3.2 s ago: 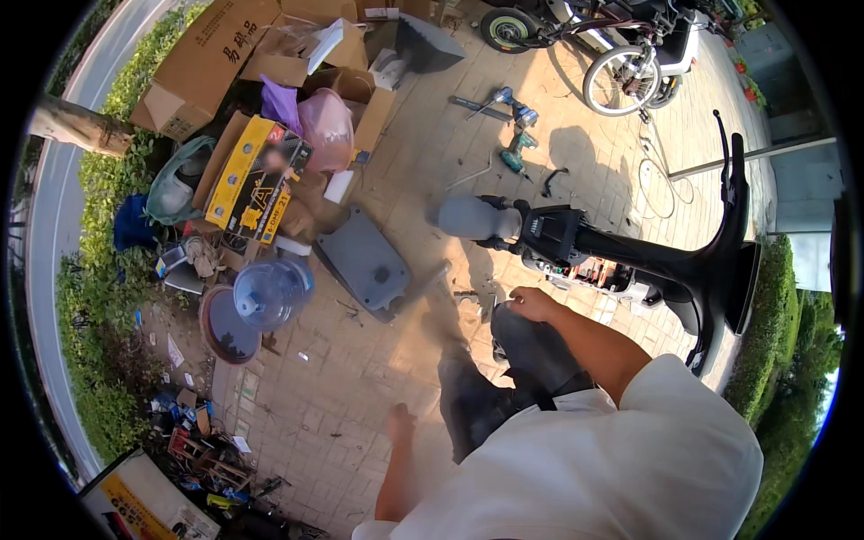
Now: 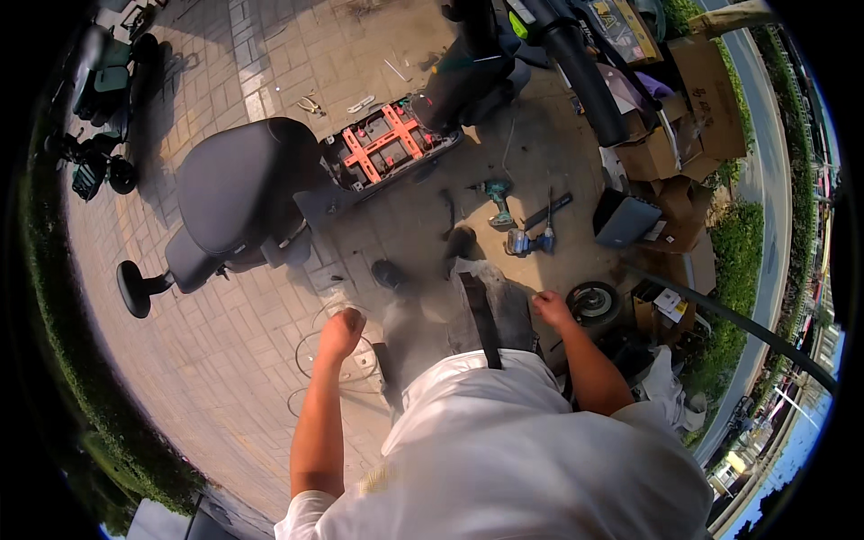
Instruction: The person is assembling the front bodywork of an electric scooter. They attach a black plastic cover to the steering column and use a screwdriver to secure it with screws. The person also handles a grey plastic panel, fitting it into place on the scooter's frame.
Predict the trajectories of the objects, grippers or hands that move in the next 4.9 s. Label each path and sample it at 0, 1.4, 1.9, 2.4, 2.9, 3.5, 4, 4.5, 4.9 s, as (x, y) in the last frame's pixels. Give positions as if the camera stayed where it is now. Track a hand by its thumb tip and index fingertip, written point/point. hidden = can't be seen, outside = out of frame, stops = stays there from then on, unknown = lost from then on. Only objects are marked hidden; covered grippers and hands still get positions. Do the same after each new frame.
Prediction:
green-handled screwdriver: hidden (459, 53) (451, 46) (447, 45) (450, 50) (456, 51) (471, 48) (483, 42) (499, 41)
black plastic column cover: (466, 84) (481, 87) stops
left hand: (364, 316)/(359, 317) (448, 60)/(453, 47) (447, 51)/(452, 40) (445, 51)/(447, 38) (450, 56)/(450, 43) (458, 57)/(463, 38) (469, 54)/(478, 39) (482, 53)/(483, 41) (496, 51)/(495, 40)
right hand: (533, 295)/(534, 301) (478, 66)/(493, 61) (496, 50)/(510, 42) (497, 45)/(510, 42) (500, 46)/(508, 44) (495, 45)/(507, 43) (493, 45)/(507, 42) (494, 50)/(508, 46) (498, 52)/(505, 46)

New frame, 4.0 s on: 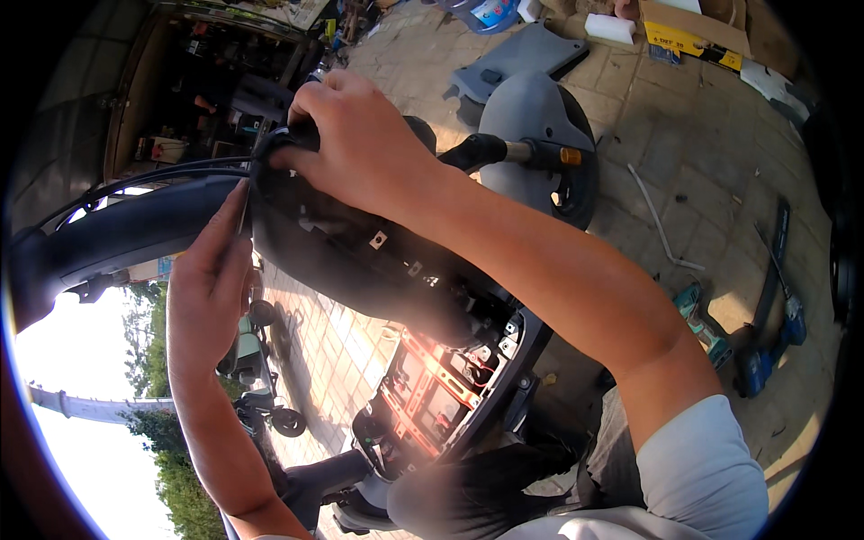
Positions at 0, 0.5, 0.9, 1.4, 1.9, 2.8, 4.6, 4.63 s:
green-handled screwdriver: (243, 227) (211, 211) (249, 153) (244, 153) (244, 150) (243, 137) (275, 299) (279, 299)
black plastic column cover: (348, 254) (337, 238) (348, 244) (349, 251) (354, 257) (360, 256) (335, 266) (337, 267)
left hand: (240, 247)/(246, 195) (228, 230)/(228, 200) (270, 172)/(255, 158) (263, 171)/(249, 158) (265, 168)/(248, 156) (265, 162)/(246, 158) (301, 246)/(267, 237) (307, 247)/(275, 241)
right hand: (284, 161)/(301, 116) (301, 160)/(310, 119) (307, 155)/(310, 125) (308, 147)/(307, 117) (304, 149)/(307, 118) (299, 149)/(304, 119) (297, 221)/(290, 128) (301, 231)/(294, 124)

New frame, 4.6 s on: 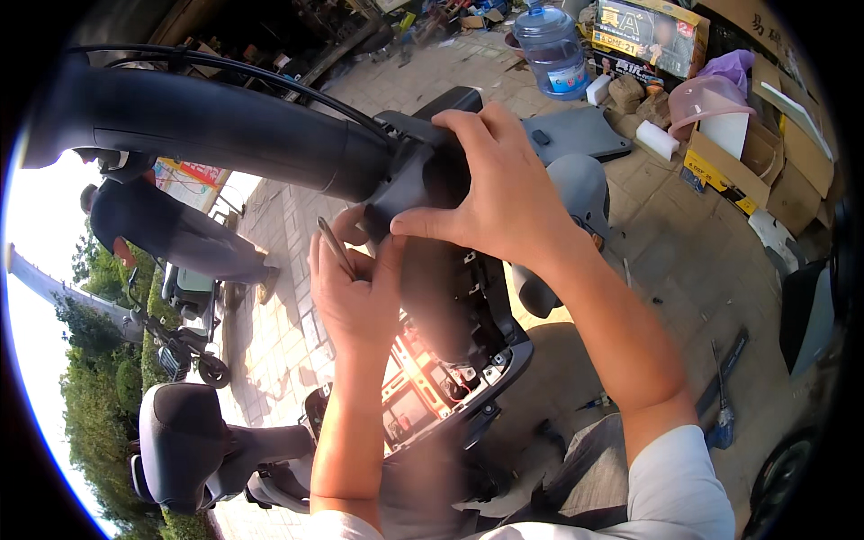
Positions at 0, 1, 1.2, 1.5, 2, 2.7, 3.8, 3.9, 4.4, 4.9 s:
green-handled screwdriver: (344, 263) (296, 339) (341, 412) (393, 430) (323, 289) (342, 223) (290, 232) (288, 240) (334, 220) (315, 218)
black plastic column cover: (429, 259) (403, 255) (402, 251) (406, 252) (421, 256) (437, 235) (423, 251) (422, 257) (407, 263) (409, 258)
left hand: (398, 230)/(361, 208) (297, 314)/(306, 296) (313, 365)/(328, 370) (374, 390)/(395, 391) (316, 327)/(303, 301) (329, 257)/(329, 242) (284, 275)/(266, 244) (267, 273)/(263, 236) (277, 247)/(290, 232) (261, 247)/(278, 228)
right hand: (410, 215)/(444, 124) (425, 208)/(443, 121) (428, 204)/(445, 120) (434, 199)/(452, 116) (445, 202)/(464, 115) (448, 210)/(475, 120) (446, 209)/(464, 119) (444, 210)/(462, 119) (427, 204)/(447, 119) (426, 193)/(447, 111)

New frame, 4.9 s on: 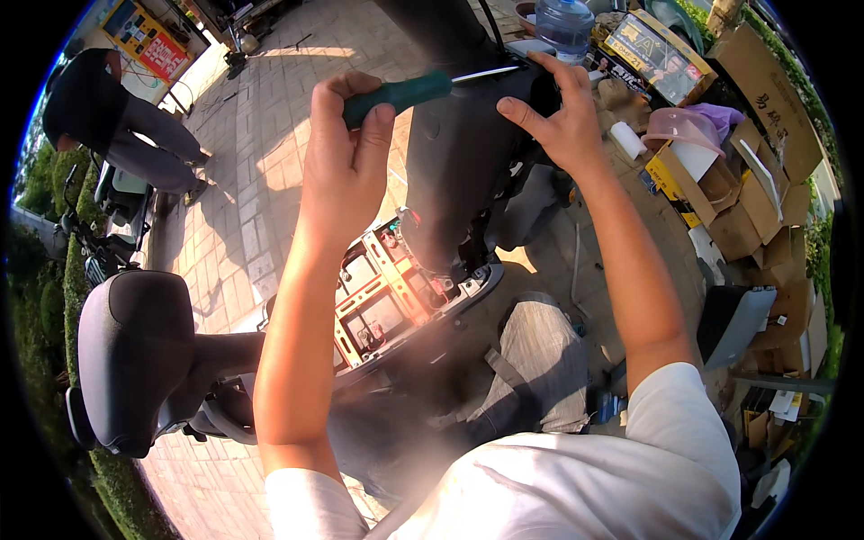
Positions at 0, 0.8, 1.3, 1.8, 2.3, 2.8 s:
green-handled screwdriver: (435, 85) (444, 94) (441, 98) (456, 100) (456, 105) (455, 107)
black plastic column cover: (459, 155) (467, 158) (470, 155) (470, 172) (466, 179) (465, 178)
left hand: (374, 89)/(366, 85) (403, 107)/(398, 95) (411, 116)/(411, 95) (416, 90)/(428, 94) (446, 114)/(439, 93) (444, 112)/(436, 105)

